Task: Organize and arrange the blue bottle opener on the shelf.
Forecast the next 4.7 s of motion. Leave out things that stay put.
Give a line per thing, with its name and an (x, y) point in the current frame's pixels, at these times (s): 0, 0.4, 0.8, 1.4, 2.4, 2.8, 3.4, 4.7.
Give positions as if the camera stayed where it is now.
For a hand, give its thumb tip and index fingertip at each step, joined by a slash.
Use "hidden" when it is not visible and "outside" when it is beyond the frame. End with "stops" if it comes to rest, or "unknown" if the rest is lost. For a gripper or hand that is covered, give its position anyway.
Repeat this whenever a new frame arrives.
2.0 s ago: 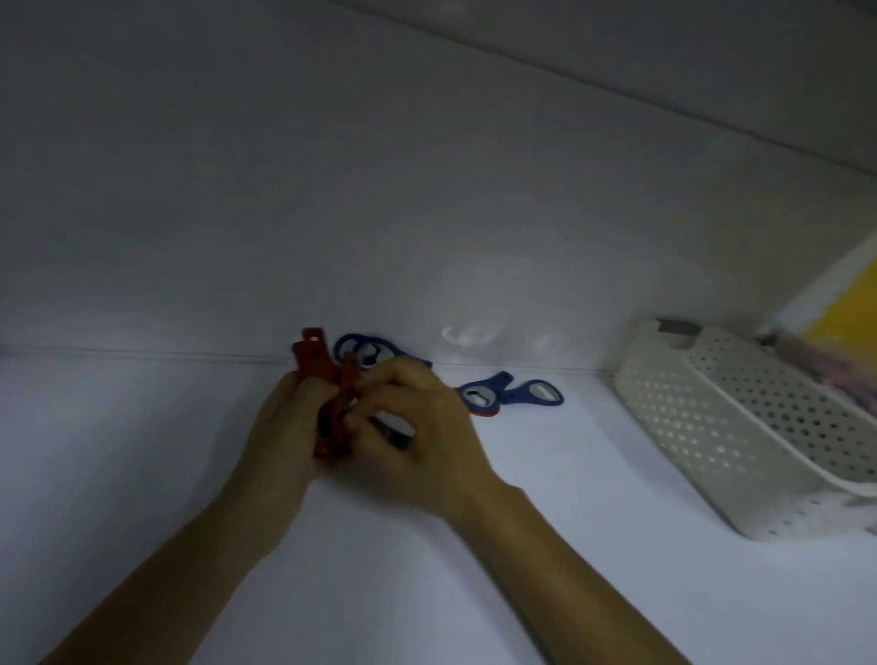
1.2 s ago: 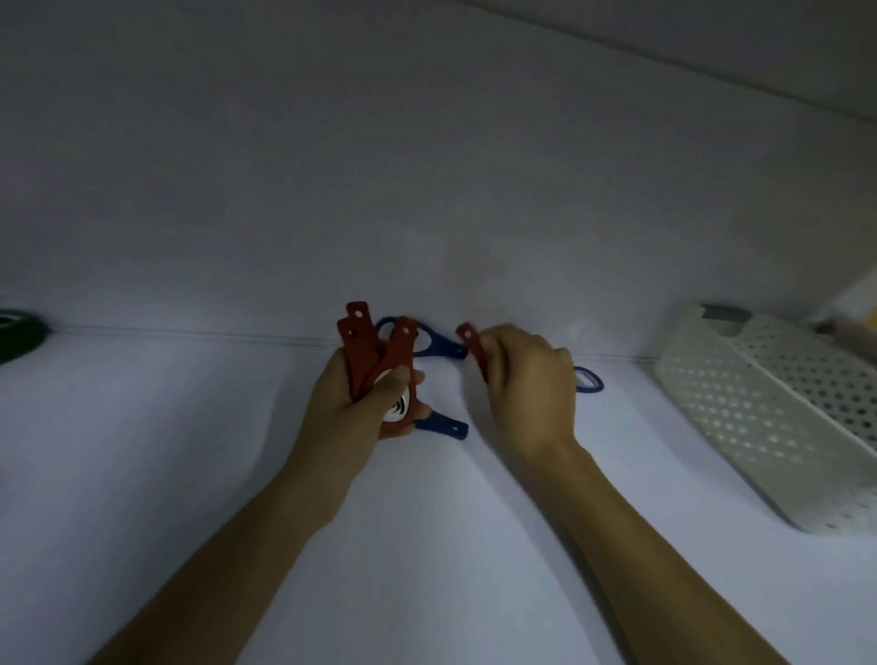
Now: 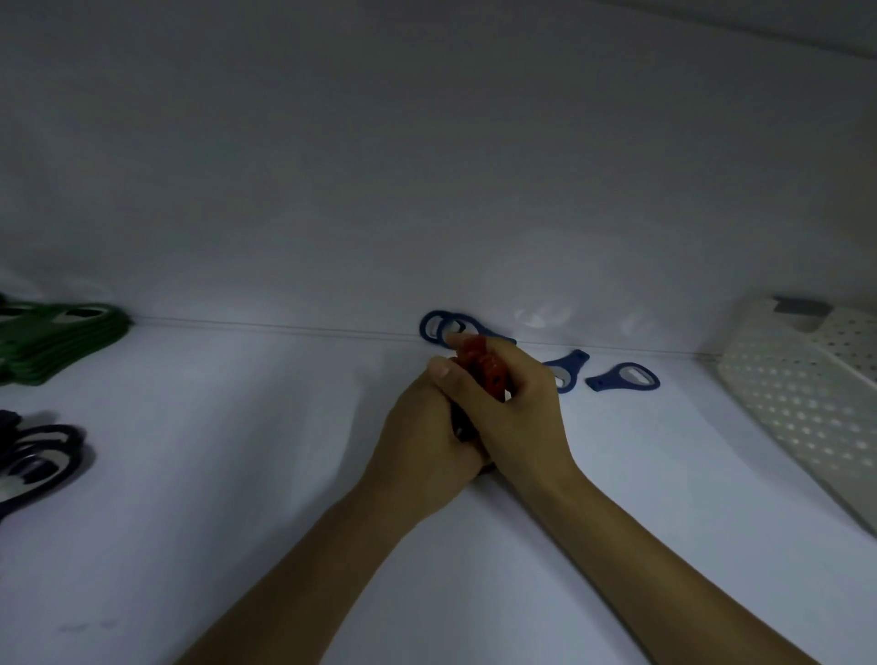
stack of red bottle openers: (477, 384) (498, 384) (489, 369) (145, 486) (120, 553) (114, 581) (10, 642) (10, 642)
stack of blue bottle openers: (475, 412) (475, 412) (475, 412) (475, 412) (475, 412) (475, 412) hidden (478, 366)
blue bottle opener: (565, 370) (565, 370) (565, 370) (565, 370) (565, 370) (565, 370) (565, 370) (505, 392)
left hand: (507, 412)/(508, 391) (486, 431)/(482, 389) (470, 414)/(464, 366) outside outside outside (513, 432)/(517, 421) (497, 374)/(484, 351)
right hand: (444, 369)/(442, 338) (458, 353)/(440, 346) (450, 364)/(432, 352) outside outside (112, 596)/(118, 566) (537, 447)/(528, 457) (513, 369)/(498, 356)

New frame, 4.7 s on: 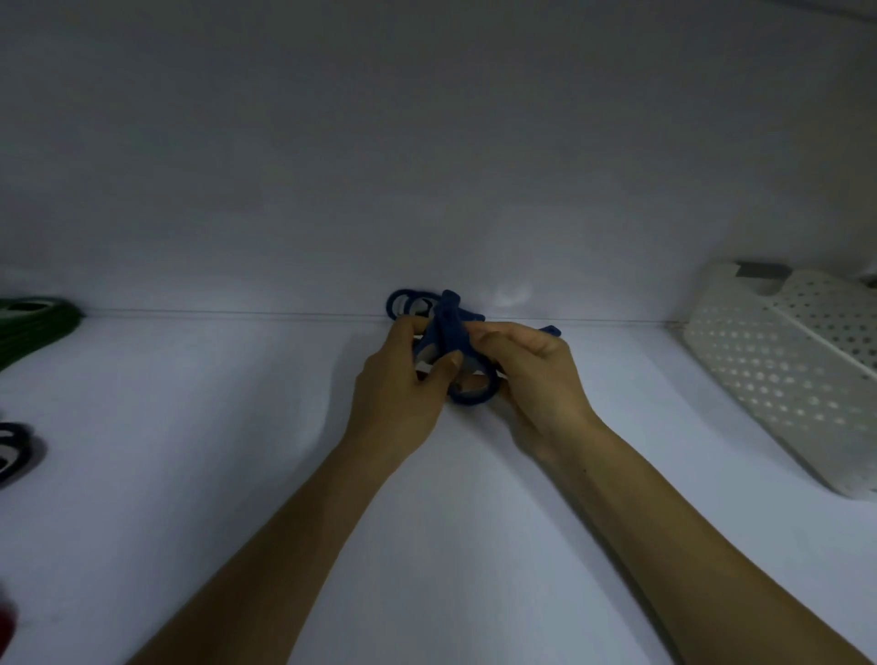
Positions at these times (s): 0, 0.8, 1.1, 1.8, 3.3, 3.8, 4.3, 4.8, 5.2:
stack of blue bottle openers: (441, 343) (402, 338) (409, 334) (391, 332) (336, 317) (339, 319) (355, 329) (410, 328) (419, 346)
blue bottle opener: (547, 332) (469, 366) (461, 368) hidden hidden hidden hidden hidden hidden
blue bottle opener: (428, 304) (428, 304) (428, 304) (428, 304) (400, 315) (373, 311) hidden hidden hidden
blue bottle opener: (400, 303) (400, 303) (400, 303) (400, 303) hidden (418, 346) (413, 290) (448, 311) hidden
left hand: (459, 349)/(445, 327) (398, 324)/(390, 306) (406, 321)/(393, 297) (400, 319)/(387, 305) (379, 326)/(336, 292) (361, 309)/(351, 296) (358, 288)/(372, 292) (432, 341)/(426, 309) (424, 354)/(420, 335)
right hand: (475, 344)/(458, 331) (482, 354)/(488, 362) (453, 362)/(475, 373) (437, 364)/(420, 334) (422, 344)/(416, 285) (380, 355)/(422, 352) (423, 305)/(412, 303) (398, 313)/(395, 304) (383, 316)/(381, 291)

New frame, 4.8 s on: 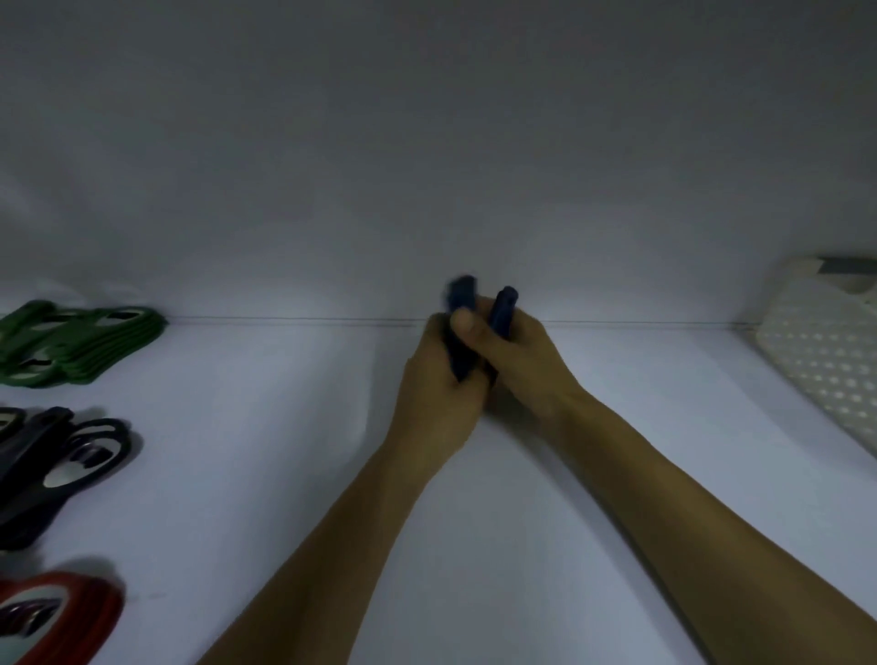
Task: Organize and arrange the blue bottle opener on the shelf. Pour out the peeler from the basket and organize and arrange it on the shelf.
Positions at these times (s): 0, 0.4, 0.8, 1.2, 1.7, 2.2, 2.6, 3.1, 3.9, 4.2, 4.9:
stack of blue bottle openers: (469, 333) (475, 345) (480, 333) (409, 321) (224, 299) (270, 328) (257, 321) (216, 334) stops
white perforated basket: (826, 346) (826, 346) (826, 346) (826, 346) (826, 346) (826, 346) (826, 346) (826, 346) (829, 398) (822, 408) (872, 443)
left hand: (486, 345)/(480, 313) (477, 358)/(473, 339) (483, 371)/(467, 333) (406, 376)/(386, 330) (163, 346)/(132, 336) (219, 362)/(191, 349) (220, 364)/(189, 316) (683, 496)/(695, 374) outside outside outside
right hand: (456, 318)/(449, 309) (440, 321)/(437, 296) (452, 325)/(455, 341) (361, 306)/(350, 326) (147, 325)/(141, 325) (212, 345)/(219, 347) (248, 339)/(272, 334) (807, 457)/(839, 387) outside outside outside

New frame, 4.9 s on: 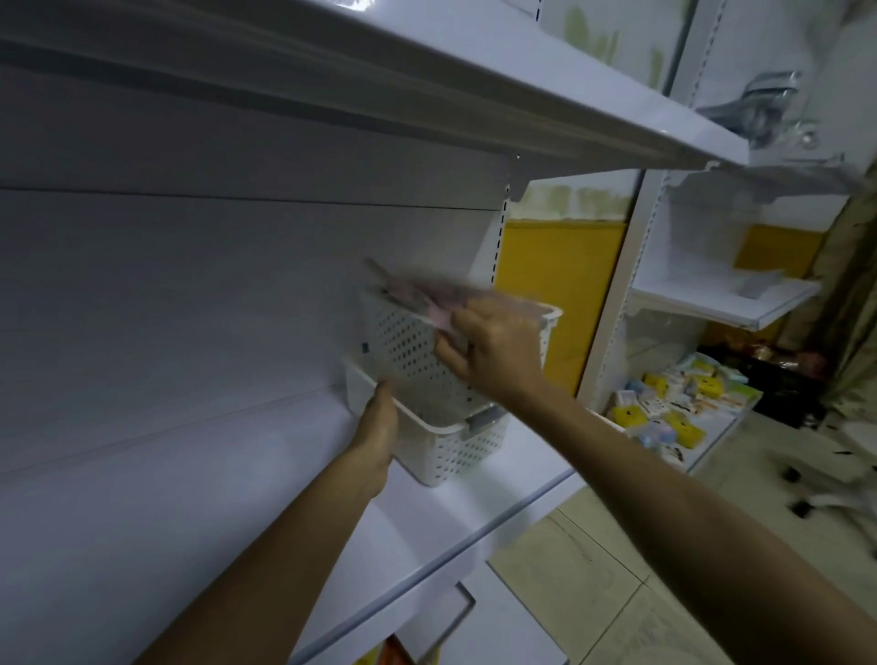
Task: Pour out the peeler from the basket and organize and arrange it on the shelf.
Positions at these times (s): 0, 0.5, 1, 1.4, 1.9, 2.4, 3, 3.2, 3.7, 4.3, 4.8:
white perforated basket: (432, 432) (435, 442) (433, 442) (428, 435) (385, 385) (312, 384) (436, 349) (473, 381) (484, 373) (496, 369) (496, 369)
white perforated basket: (452, 350) (431, 374) (433, 395) (425, 397) (364, 389) (290, 397) (422, 347) (471, 362) (487, 354) (499, 347) (499, 347)
bunch of wrapped pink peelers: (436, 298) (406, 335) (439, 371) (423, 367) (328, 424) (239, 494) (163, 506) (163, 506) (163, 506) (195, 487) (177, 493)
bunch of wrapped green peelers: hidden hidden hidden hidden hidden hidden (233, 462) (224, 459) (224, 459) (340, 470) (223, 463)
bunch of wrapped blue peelers: hidden hidden hidden hidden hidden hidden (282, 422) (302, 426) (304, 423) (323, 426) (322, 427)
left hand: (391, 374)/(401, 383) (383, 359)/(407, 380) (419, 374)/(377, 340) (395, 360)/(357, 339) (328, 354)/(356, 378) (247, 390)/(272, 386) (383, 418)/(382, 395) (386, 445)/(387, 426) (391, 446)/(393, 415) (310, 399)/(317, 375) (185, 522)/(182, 507)
right hand: (442, 324)/(458, 339) (407, 364)/(431, 372) (482, 392)/(502, 380) (507, 375)/(491, 407) (337, 416)/(410, 349) (268, 476)/(283, 380) (425, 356)/(473, 309) (523, 343)/(528, 357) (498, 360)/(545, 375) (384, 411)/(393, 401) (258, 460)/(280, 431)

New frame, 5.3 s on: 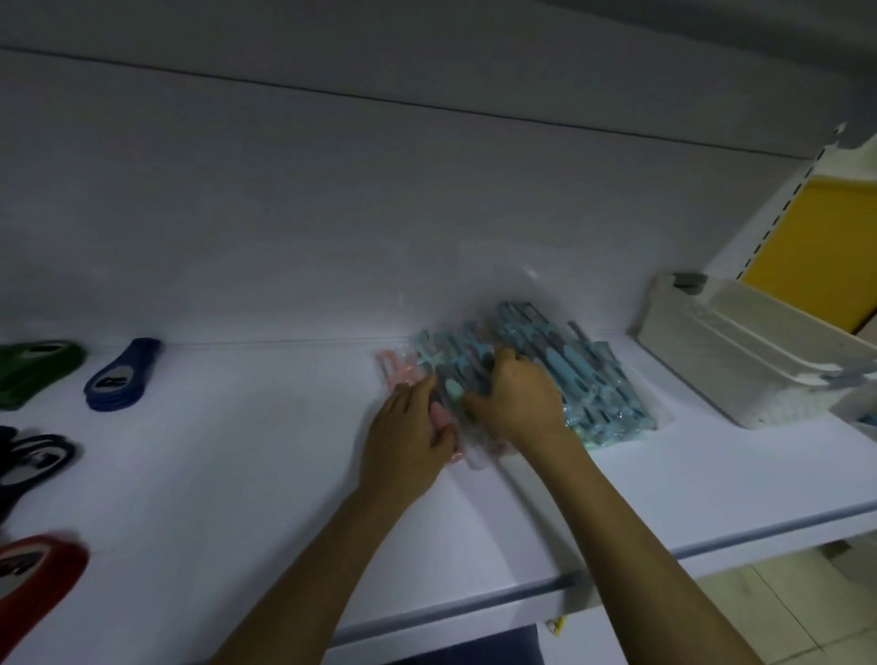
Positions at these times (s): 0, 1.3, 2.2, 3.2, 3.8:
bunch of wrapped pink peelers: (418, 398) (457, 396) stops
bunch of wrapped green peelers: (452, 373) (525, 404) (519, 389) (545, 392) (542, 372)
bunch of wrapped blue peelers: (569, 377) (579, 365) (619, 379) (630, 367) (637, 350)
left hand: (445, 419)/(437, 390) (577, 413)/(530, 348) (574, 423)/(541, 361) (572, 428)/(536, 358) (623, 422)/(632, 385)
right hand: (460, 387)/(496, 366) (537, 355)/(569, 328) (569, 352)/(591, 328) (586, 384)/(620, 343) (654, 357)/(674, 325)

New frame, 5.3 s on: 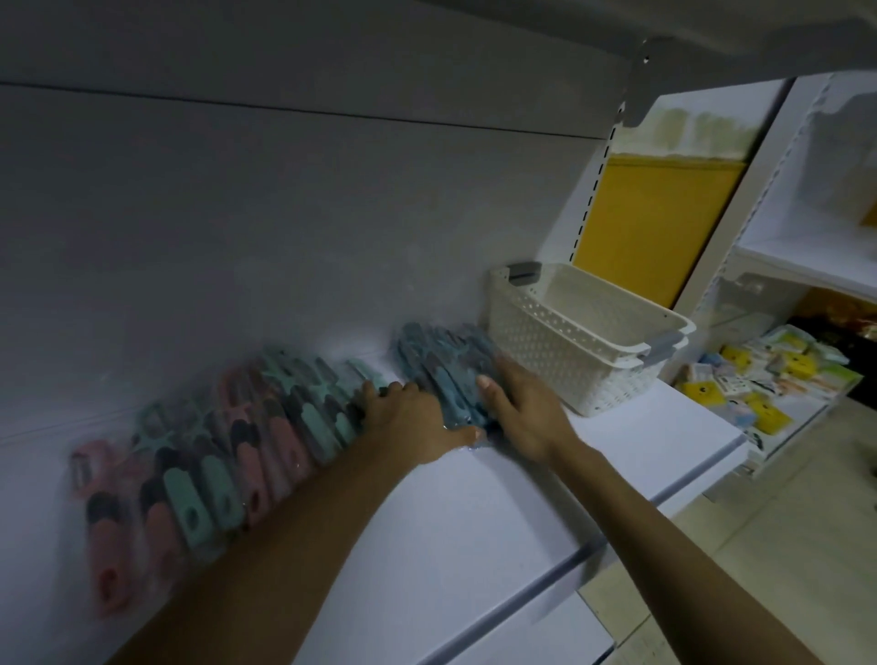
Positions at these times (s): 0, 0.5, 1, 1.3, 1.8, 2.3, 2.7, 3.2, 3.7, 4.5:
bunch of wrapped pink peelers: (192, 487) (192, 487) (192, 487) (192, 487) (192, 487) (192, 487) (192, 487) (137, 491) (131, 514) (131, 514)
bunch of wrapped green peelers: (322, 404) (334, 416) (333, 419) (331, 418) (336, 415) (353, 426) (349, 430) (345, 415) (349, 430) outside
bunch of wrapped blue peelers: (449, 370) (471, 371) (469, 378) stops
left hand: (486, 430)/(438, 386) (368, 454)/(367, 426) (204, 507)/(186, 491) (208, 473)/(157, 454) (177, 469)/(129, 431) (351, 396)/(314, 374) (302, 401)/(307, 403) (225, 385)/(266, 394) (352, 386)/(357, 414) outside
right hand: (483, 377)/(487, 362) (428, 386)/(429, 371) (340, 422)/(353, 396) (307, 434)/(348, 397) (307, 445)/(356, 400) (401, 362)/(393, 378) (342, 399)/(366, 401) (310, 448)/(365, 379) (324, 427)/(325, 420) outside

